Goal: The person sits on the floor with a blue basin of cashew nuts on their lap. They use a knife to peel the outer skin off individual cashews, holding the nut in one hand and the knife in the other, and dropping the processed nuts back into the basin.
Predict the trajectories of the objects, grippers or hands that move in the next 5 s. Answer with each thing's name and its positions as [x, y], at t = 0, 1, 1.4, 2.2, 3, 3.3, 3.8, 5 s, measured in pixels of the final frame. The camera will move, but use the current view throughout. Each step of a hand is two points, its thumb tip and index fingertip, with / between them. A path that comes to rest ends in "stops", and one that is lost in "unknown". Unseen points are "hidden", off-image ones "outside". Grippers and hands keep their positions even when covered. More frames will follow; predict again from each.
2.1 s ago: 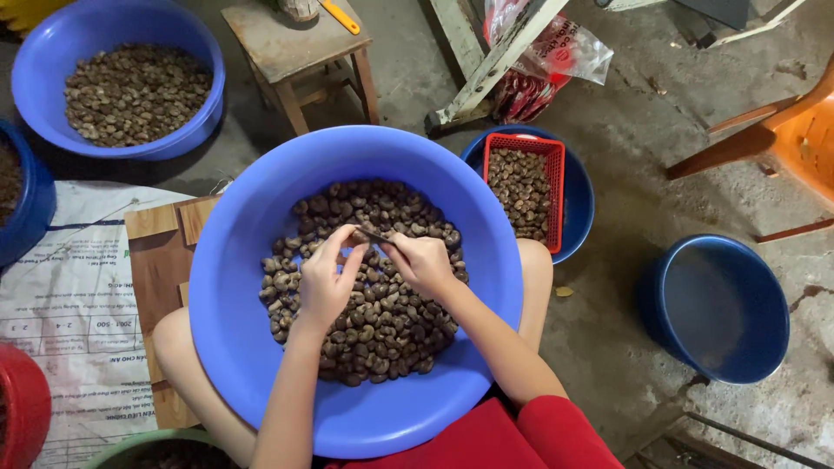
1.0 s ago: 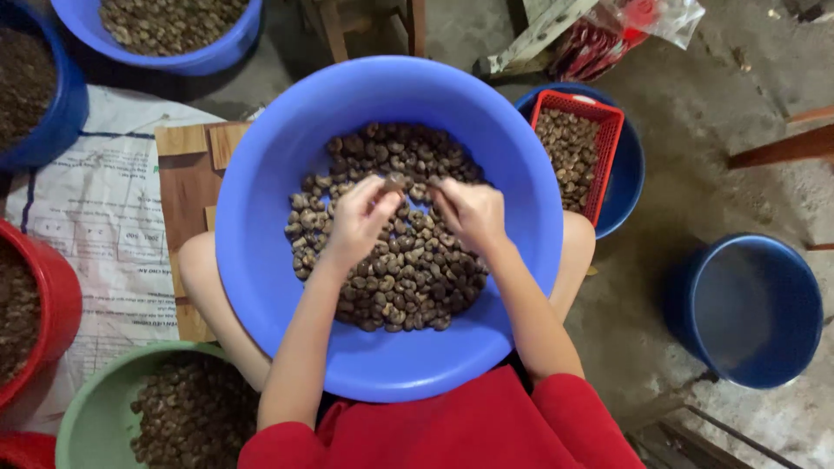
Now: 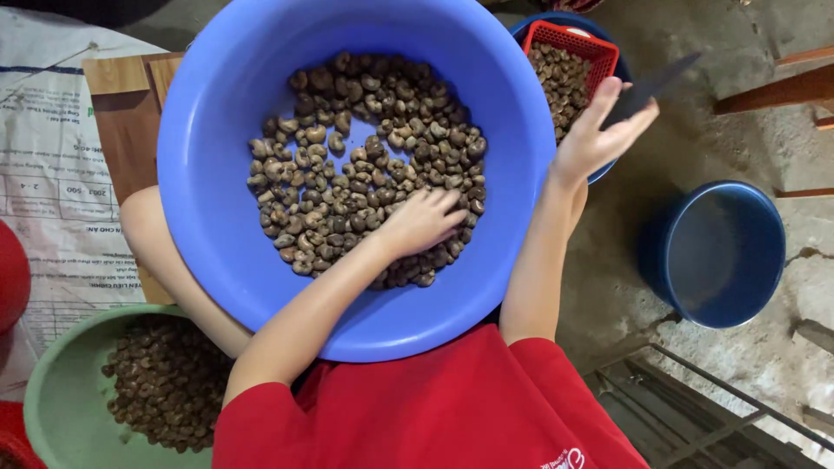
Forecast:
small dark-bladed knife: [641, 94] [406, 139] [418, 137] [441, 126] [413, 134] [410, 128] [416, 122] [414, 111]
brown cashew nut: hidden [376, 120] [379, 116] [412, 166] [370, 131] [381, 141] [402, 145] [400, 148]
left hand: [452, 233]/[461, 211] [378, 137]/[369, 108] [381, 132]/[369, 106] [416, 174]/[425, 178] [374, 147]/[371, 128] [387, 158]/[380, 133] [403, 165]/[399, 131] [401, 162]/[393, 146]
right hand: [618, 83]/[638, 80] [411, 148]/[428, 156] [419, 138]/[432, 147] [423, 145]/[424, 148] [415, 145]/[423, 142] [413, 140]/[418, 137] [409, 149]/[402, 134] [400, 141]/[398, 140]

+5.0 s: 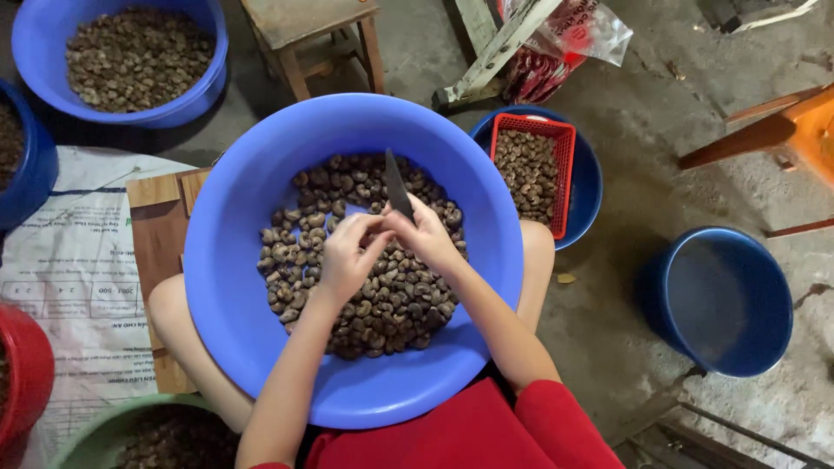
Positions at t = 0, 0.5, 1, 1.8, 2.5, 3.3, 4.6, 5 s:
small dark-bladed knife: [397, 191] [565, 156] [492, 155] [471, 146] [465, 145] [420, 194] [416, 199] [420, 194]
left hand: [390, 233]/[382, 221] [388, 231]/[369, 203] [466, 250]/[463, 230] [426, 289]/[412, 287] [395, 239]/[399, 232] [396, 224]/[405, 217] [402, 232]/[396, 216] [399, 227]/[397, 214]
right hand: [388, 216]/[387, 216] [542, 149]/[547, 144] [467, 155]/[489, 150] [459, 151]/[472, 148] [456, 152]/[467, 147] [406, 211]/[408, 202] [402, 214]/[409, 209] [408, 210]/[408, 211]

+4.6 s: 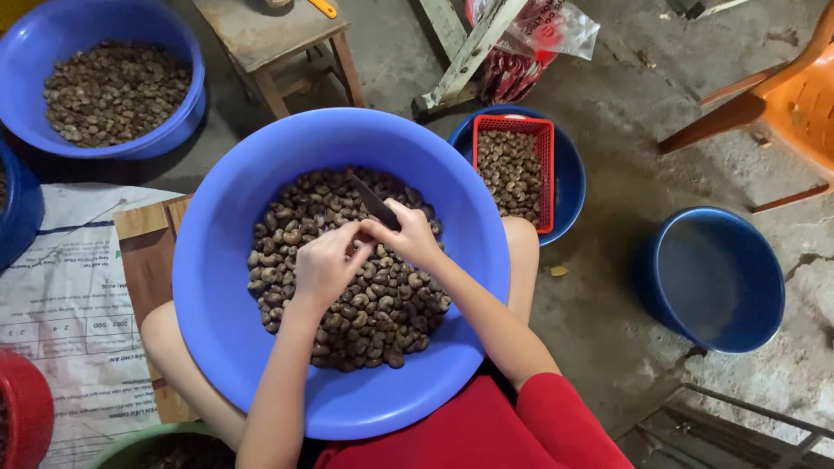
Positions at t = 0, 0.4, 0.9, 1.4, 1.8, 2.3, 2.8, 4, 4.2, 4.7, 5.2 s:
small dark-bladed knife: [379, 208] [383, 202] [353, 221] [383, 202] [373, 217] [374, 218] [377, 213] [464, 170] [443, 176] [405, 198] [380, 198]
brown cashew nut: [362, 231] [362, 226] [329, 217] [360, 232] [338, 225] [337, 224] [366, 232] hidden hidden hidden hidden
left hand: [367, 242]/[359, 227] [364, 238]/[361, 224] [331, 222]/[320, 211] [369, 243]/[365, 223] [346, 235]/[349, 231] [342, 232]/[349, 238] [366, 244]/[365, 239] [418, 306]/[419, 300] [408, 310]/[410, 301] [409, 286]/[402, 280] [363, 236]/[360, 217]
right hand: [366, 224]/[374, 219] [372, 220]/[373, 220] [364, 233]/[371, 234] [374, 225]/[375, 218] [373, 224]/[385, 226] [376, 225]/[387, 225] [367, 237]/[371, 222] [444, 175]/[456, 175] [429, 182]/[441, 178] [396, 206]/[404, 198] [375, 214]/[378, 206]

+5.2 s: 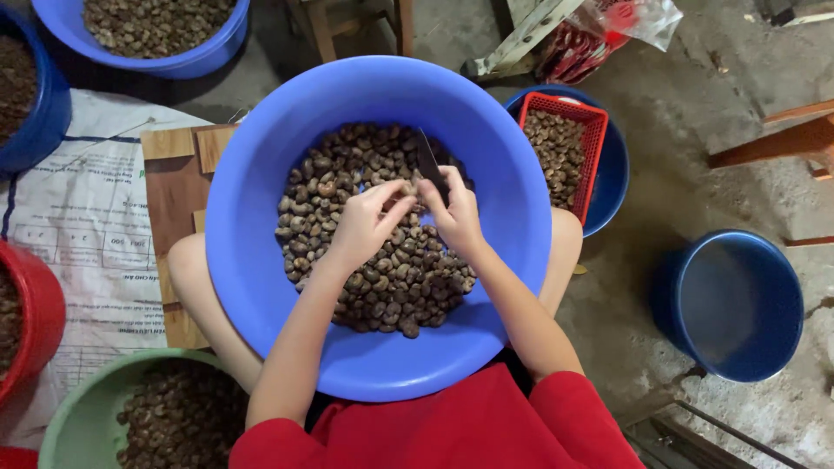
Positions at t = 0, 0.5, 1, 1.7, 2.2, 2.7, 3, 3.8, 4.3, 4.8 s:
small dark-bladed knife: [430, 168] [417, 181] [427, 171] [425, 181] [425, 199] [427, 181] [428, 180] [419, 170] [583, 146] [427, 167]
brown cashew nut: [409, 189] [384, 174] [413, 200] [402, 182] [395, 186] [415, 223] [402, 198] [417, 198] hidden hidden
left hand: [410, 204]/[410, 184] [387, 189]/[380, 166] [410, 212]/[408, 191] [399, 198]/[410, 195] [393, 200]/[396, 194] [416, 237]/[413, 209] [407, 215]/[404, 197] [407, 210]/[409, 199] [407, 225]/[406, 208] [417, 210]/[419, 182]
right hand: [423, 183]/[426, 175] [421, 190]/[430, 193] [419, 187]/[419, 191] [430, 195]/[427, 193] [424, 200]/[427, 204] [420, 210]/[420, 197] [412, 203]/[417, 199] [402, 200]/[408, 194] [558, 137]/[574, 138] [413, 191]/[426, 177]

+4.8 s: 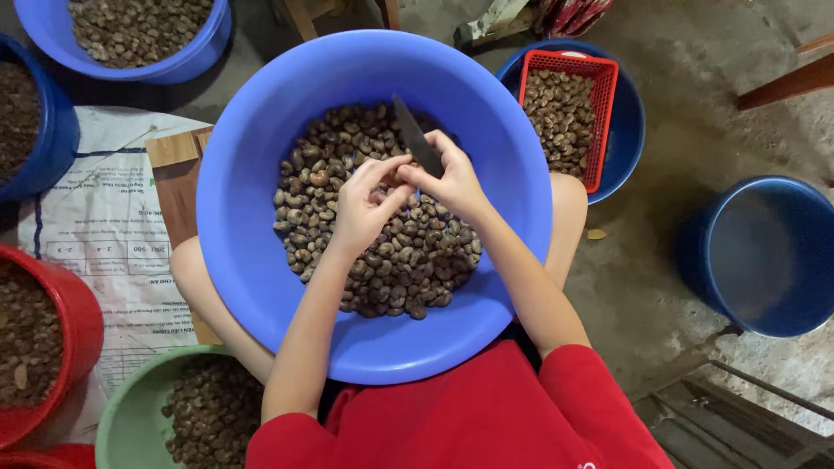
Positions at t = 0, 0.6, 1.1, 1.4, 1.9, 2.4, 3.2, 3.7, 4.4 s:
small dark-bladed knife: [417, 142] [412, 150] [395, 155] [404, 152] [412, 148] [409, 160] [411, 159] [417, 159] [409, 157]
brown cashew nut: [408, 169] [393, 168] [364, 160] [379, 166] [404, 188] [385, 178] [407, 193] [396, 171] [400, 178]
left hand: [409, 189]/[408, 159] [397, 186]/[389, 155] [367, 171]/[362, 149] [372, 177]/[368, 155] [403, 198]/[394, 183] [384, 184]/[396, 191] [405, 205]/[401, 188] [397, 184]/[402, 163] [392, 189]/[393, 175]
right hand: [404, 169]/[417, 153] [404, 176]/[412, 166] [409, 170]/[420, 174] [413, 167]/[421, 174] [411, 175]/[405, 169] [408, 178]/[405, 167] [410, 185]/[410, 172] [406, 174]/[410, 169] [416, 172]/[419, 170]

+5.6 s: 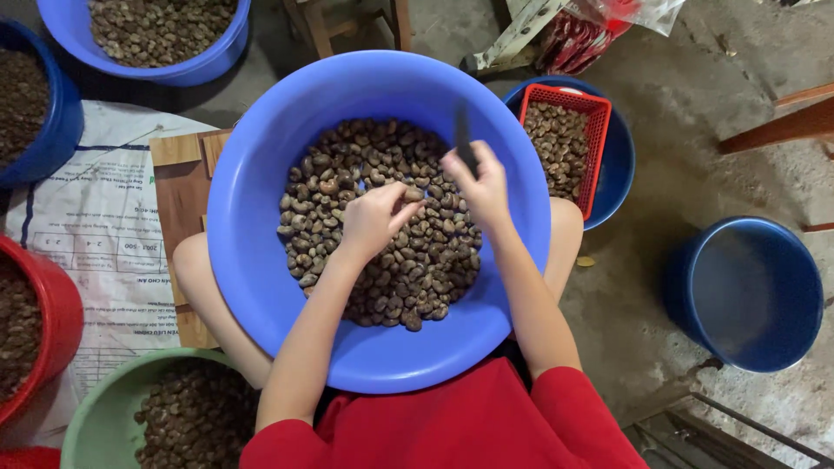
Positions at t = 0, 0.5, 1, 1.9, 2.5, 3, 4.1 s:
small dark-bladed knife: [464, 143] [428, 165] [423, 170] [423, 186] [413, 189] [426, 172] [505, 148]
brown cashew nut: [412, 194] [410, 181] [388, 168] [398, 202] [377, 178] [400, 197] hidden
left hand: [420, 205]/[401, 203] [410, 197]/[409, 173] [386, 180]/[400, 174] [409, 212]/[399, 192] [377, 186]/[368, 170] [406, 211]/[404, 192] [426, 212]/[412, 186]
right hand: [447, 159]/[452, 156] [417, 191]/[420, 176] [423, 190]/[425, 178] [413, 195]/[419, 193] [416, 186]/[430, 192] [414, 200]/[417, 191] [479, 145]/[491, 147]

